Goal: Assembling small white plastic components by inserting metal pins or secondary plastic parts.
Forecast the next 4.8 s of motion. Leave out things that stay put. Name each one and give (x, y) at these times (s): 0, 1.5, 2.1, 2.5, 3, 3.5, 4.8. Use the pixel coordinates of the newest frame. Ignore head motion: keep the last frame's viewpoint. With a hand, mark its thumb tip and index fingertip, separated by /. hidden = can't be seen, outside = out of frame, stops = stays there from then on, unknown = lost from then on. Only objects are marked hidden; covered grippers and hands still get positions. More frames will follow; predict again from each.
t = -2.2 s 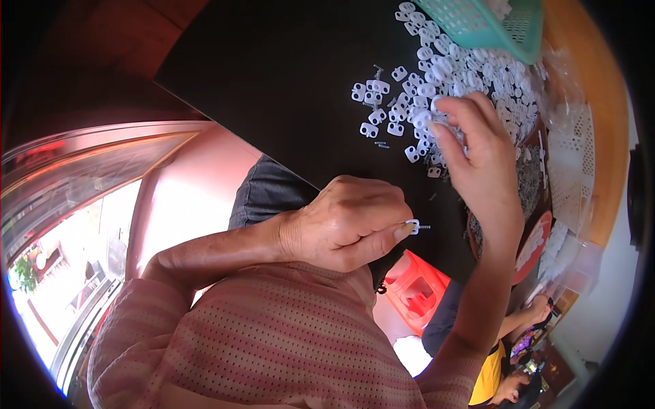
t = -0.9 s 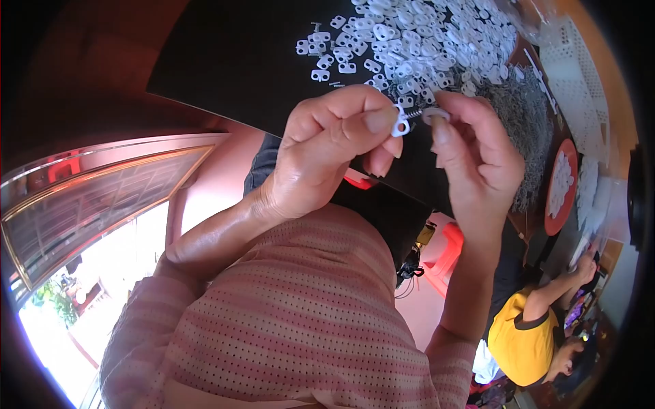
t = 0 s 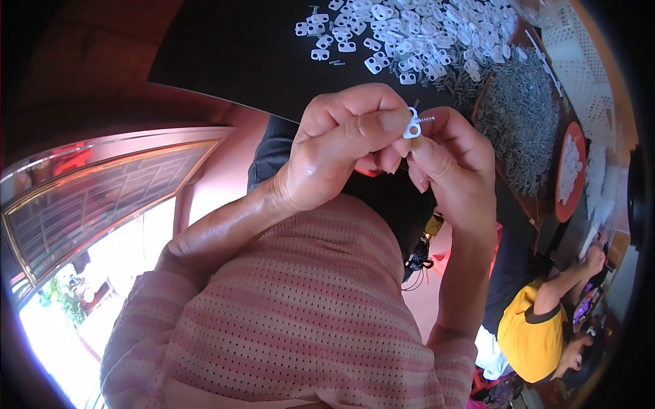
white two-hole plastic insert with spring: (411, 124) (409, 135) (409, 133) (411, 120) (417, 131) (418, 141) (410, 156)
white oval cord-lock shell: hidden (430, 133) (419, 128) (419, 113) (422, 121) (424, 133) (419, 149)
left hand: (391, 108)/(404, 136) (398, 129)/(404, 142) (402, 125)/(405, 146) (403, 115)/(408, 139) (395, 104)/(410, 132) (412, 122)/(414, 139) (404, 141)/(413, 150)
right hand: (413, 141)/(408, 134) (433, 122)/(432, 140) (422, 113)/(429, 135) (411, 113)/(428, 117) (421, 136)/(428, 106) (422, 149)/(429, 117) (385, 169)/(426, 132)

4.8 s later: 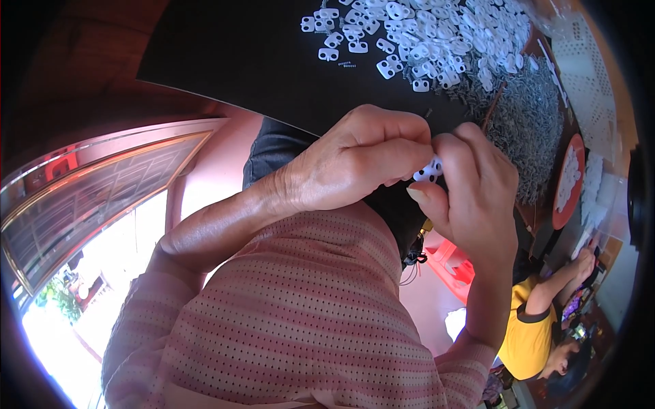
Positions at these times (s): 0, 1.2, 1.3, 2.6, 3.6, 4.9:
white two-hole plastic insert with spring: (424, 173) (429, 178) (430, 177) (445, 186) hidden hidden
white oval cord-lock shell: (433, 167) (434, 175) (435, 174) (448, 178) hidden hidden
left hand: (419, 158)/(425, 166) (402, 185)/(424, 171) (403, 184)/(424, 170) (435, 166)/(415, 182) (426, 177)/(406, 183) (420, 182)/(402, 186)
right hand: (398, 186)/(442, 150) (398, 182)/(443, 176) (398, 181)/(442, 175) (466, 173)/(464, 181) (444, 46)/(440, 34) (378, 41)/(380, 23)

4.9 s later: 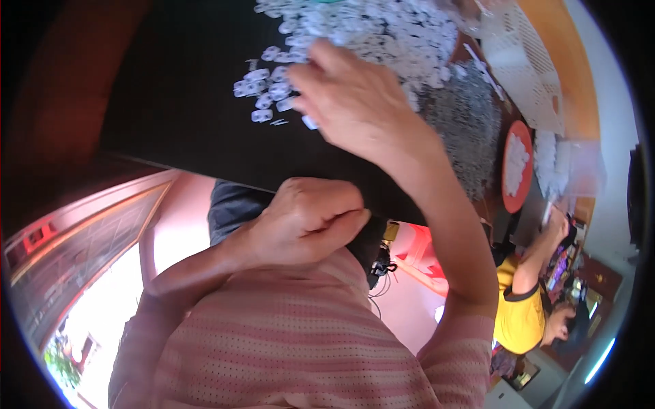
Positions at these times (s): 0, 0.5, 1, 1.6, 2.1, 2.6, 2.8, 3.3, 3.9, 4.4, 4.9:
white two-hole plastic insert: hidden hidden hidden hidden hidden (348, 190) (343, 188) (338, 194) (326, 179) (360, 179) (373, 180)
small metal spring: (280, 124) (280, 124) (280, 124) (280, 124) (280, 124) (280, 124) (280, 124) (283, 119) (364, 147) (373, 162) (382, 177)
left hand: (357, 215)/(342, 221) (362, 218)/(345, 221) (361, 219)/(344, 222) (355, 210)/(346, 212) (325, 174)/(324, 168) (336, 197)/(338, 195) (333, 197)/(330, 198) (329, 195)/(327, 196) (316, 182)/(323, 186) (345, 177)/(365, 175) (369, 181)/(369, 187)
right hand: (305, 94)/(305, 77) (315, 107)/(314, 98) (318, 96)/(314, 83) (338, 99)/(336, 92) (342, 172)/(347, 161) (354, 191)/(361, 188) (353, 173)/(357, 174) (304, 120)/(300, 111) (375, 154)/(378, 150) (376, 168)/(377, 165) (391, 170)/(394, 171)

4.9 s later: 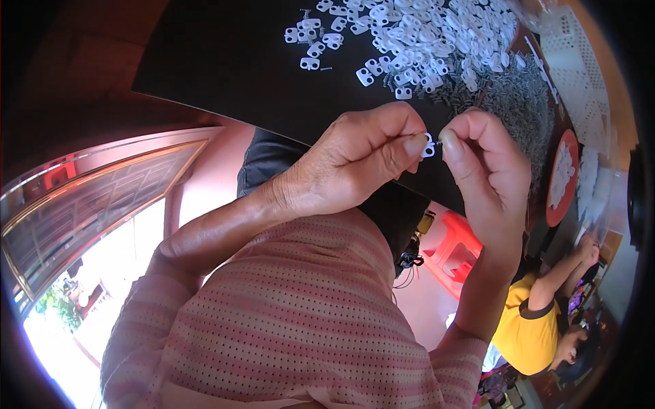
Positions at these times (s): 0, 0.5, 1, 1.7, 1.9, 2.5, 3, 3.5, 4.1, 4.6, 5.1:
white oval cord-lock shell: hidden hidden hidden hidden hidden hidden (399, 27) (464, 97) (444, 143) (437, 143) (431, 139)
left hand: (423, 146)/(421, 155) (419, 141)/(418, 150) (416, 138)/(414, 149) (413, 145)/(406, 158) (413, 148)/(404, 161) (418, 155)/(409, 157) (419, 155)/(410, 157) (411, 140)/(404, 154) (415, 142)/(413, 156) (416, 140)/(413, 156) (421, 138)/(416, 157)
right hand: (448, 138)/(451, 140) (437, 129)/(443, 134) (425, 129)/(435, 135) (469, 48)/(459, 33) (444, 43)/(424, 20) (412, 37)/(413, 26) (401, 30)/(416, 25) (465, 83)/(473, 97) (446, 131)/(457, 146) (439, 131)/(450, 146) (435, 125)/(443, 141)

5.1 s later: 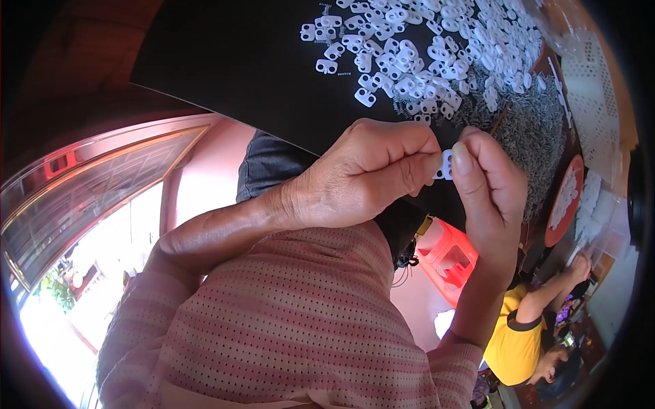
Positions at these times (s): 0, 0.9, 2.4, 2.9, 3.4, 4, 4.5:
white two-hole plastic insert: (439, 167) (435, 186) (436, 188) (433, 190) (435, 194) (428, 199) hidden
white oval cord-lock shell: (448, 164) (443, 180) (443, 184) (442, 185) (441, 191) (437, 194) hidden
left hand: (439, 163)/(431, 180) (431, 171)/(432, 183) (430, 172)/(425, 187) (435, 176)/(425, 190) (434, 181)/(417, 204) (431, 176)/(412, 201) (422, 186)/(409, 201)
right hand: (455, 151)/(460, 166) (411, 185)/(446, 160) (407, 189)/(446, 168) (412, 192)/(447, 168) (409, 197)/(446, 175) (398, 203)/(438, 179) (392, 197)/(438, 194)

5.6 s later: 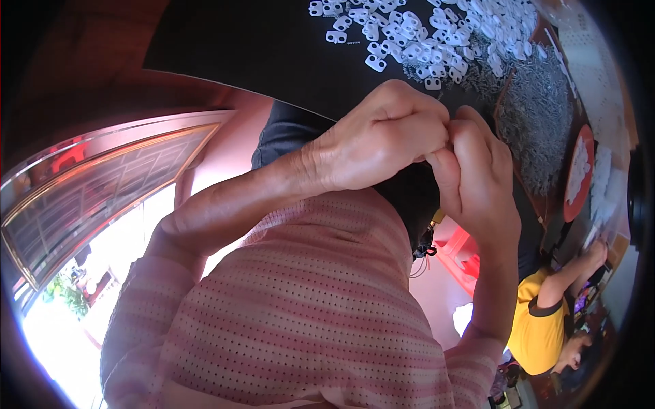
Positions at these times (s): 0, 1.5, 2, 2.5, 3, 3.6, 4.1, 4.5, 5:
white two-hole plastic insert: hidden (449, 167) (443, 157) (438, 154) (438, 164) (438, 176) (441, 174) (444, 172) (443, 167)
white oval cord-lock shell: hidden (456, 161) (450, 153) (447, 149) (446, 146) (448, 173) (450, 170) (454, 168) (454, 164)
left hand: (440, 135)/(422, 155) (456, 155)/(437, 169) (449, 133)/(442, 148) (425, 148)/(446, 142) (447, 138)/(443, 151) (455, 164)/(430, 181) (460, 155)/(441, 179) (466, 151)/(429, 178) (464, 141)/(439, 170)
right hand: (421, 145)/(451, 146) (464, 158)/(462, 164) (445, 167)/(445, 172) (432, 164)/(449, 173) (422, 150)/(435, 162) (408, 184)/(451, 154) (419, 167)/(451, 166) (446, 169)/(458, 162) (448, 167)/(459, 162)

